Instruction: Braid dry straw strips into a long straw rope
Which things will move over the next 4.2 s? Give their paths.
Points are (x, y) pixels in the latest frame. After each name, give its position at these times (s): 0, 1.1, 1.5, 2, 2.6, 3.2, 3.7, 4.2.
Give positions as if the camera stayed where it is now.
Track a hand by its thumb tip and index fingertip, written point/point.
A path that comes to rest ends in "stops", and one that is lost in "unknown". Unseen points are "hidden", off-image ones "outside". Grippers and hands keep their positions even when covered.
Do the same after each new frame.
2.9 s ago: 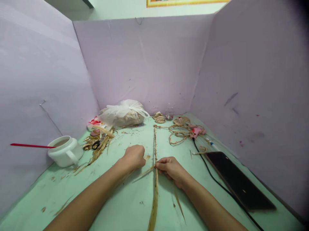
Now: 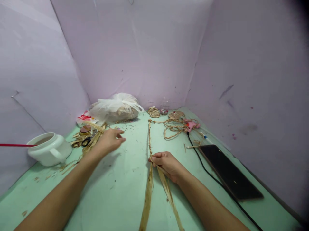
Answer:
long dry straw strip: (168, 194) (170, 194) (182, 201) (182, 200) (182, 198) (180, 208) (173, 205) (173, 208)
left hand: (125, 144)/(126, 138) (150, 164)/(146, 165) (149, 166)/(146, 164) (150, 165)/(146, 164) (151, 166)/(149, 168) (147, 166)/(146, 172) (149, 158)/(147, 165) (150, 167)/(149, 169)
right hand: (149, 160)/(152, 162) (152, 161)/(152, 166) (154, 164)/(154, 169) (153, 168)/(151, 170) (154, 159)/(154, 162) (152, 162)/(153, 167) (150, 161)/(153, 165) (152, 165)/(151, 167)

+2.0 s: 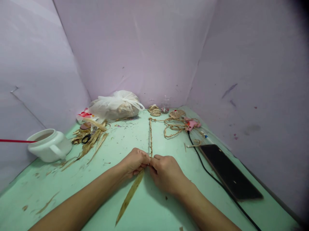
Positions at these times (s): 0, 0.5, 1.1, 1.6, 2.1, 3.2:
long dry straw strip: (181, 198) (181, 197) (179, 206) (172, 203) (172, 206) hidden
left hand: (150, 163)/(146, 162) (151, 164)/(149, 166) (146, 164)/(146, 170) (148, 157)/(146, 163) (150, 165)/(148, 168) (150, 168)/(147, 170)
right hand: (153, 166)/(150, 168) (153, 157)/(153, 160) (151, 160)/(153, 165) (149, 159)/(152, 163) (152, 163)/(151, 165) (154, 163)/(156, 169)

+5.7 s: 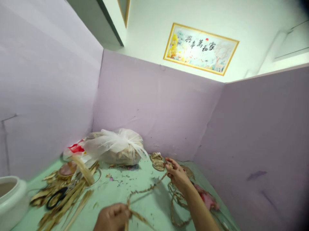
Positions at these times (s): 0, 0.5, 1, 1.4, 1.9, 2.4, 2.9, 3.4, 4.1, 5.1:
braided straw rope: (155, 185) (157, 171) (149, 221) (144, 190) (140, 179) (145, 178) (135, 199) (137, 192) (135, 193) (134, 194)
right hand: (166, 164)/(165, 161) (172, 170)/(177, 171) (182, 171)/(182, 172) (145, 190)/(140, 197) (143, 182)/(144, 184) (146, 177)/(147, 180) (139, 207)/(139, 203) (139, 198)/(141, 196) (138, 194)/(137, 193) (138, 194)/(135, 198)

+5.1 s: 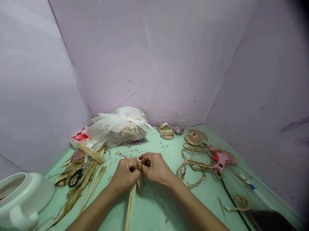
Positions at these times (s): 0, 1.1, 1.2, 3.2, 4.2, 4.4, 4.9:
braided straw rope: (140, 166) (161, 143) stops
left hand: (134, 171)/(132, 174) (159, 144)/(159, 145) (159, 144)/(160, 146) (158, 148)/(156, 149) stops
right hand: (144, 166)/(141, 169) (163, 140)/(160, 141) (164, 141)/(162, 142) (160, 147)/(157, 147) (162, 146)/(161, 145) (161, 147)/(160, 146) (161, 148)/(161, 148)

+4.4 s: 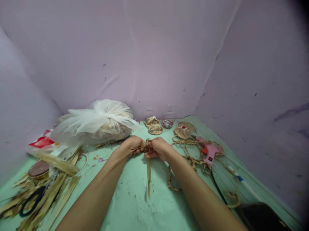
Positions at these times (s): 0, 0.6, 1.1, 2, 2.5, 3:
left hand: (145, 148)/(143, 150) (143, 147)/(141, 150) (145, 146)/(142, 150) (128, 142)/(125, 145) (103, 139)/(102, 142) (30, 145)/(26, 146)

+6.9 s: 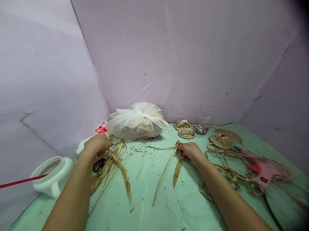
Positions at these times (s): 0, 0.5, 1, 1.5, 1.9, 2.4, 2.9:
wide dry straw strip: (122, 172) (158, 162) hidden hidden hidden hidden (177, 168)
left hand: (110, 145)/(107, 146) (174, 144)/(173, 146) (170, 147)/(172, 149) (171, 147)/(172, 149) (171, 146)/(171, 148) unknown

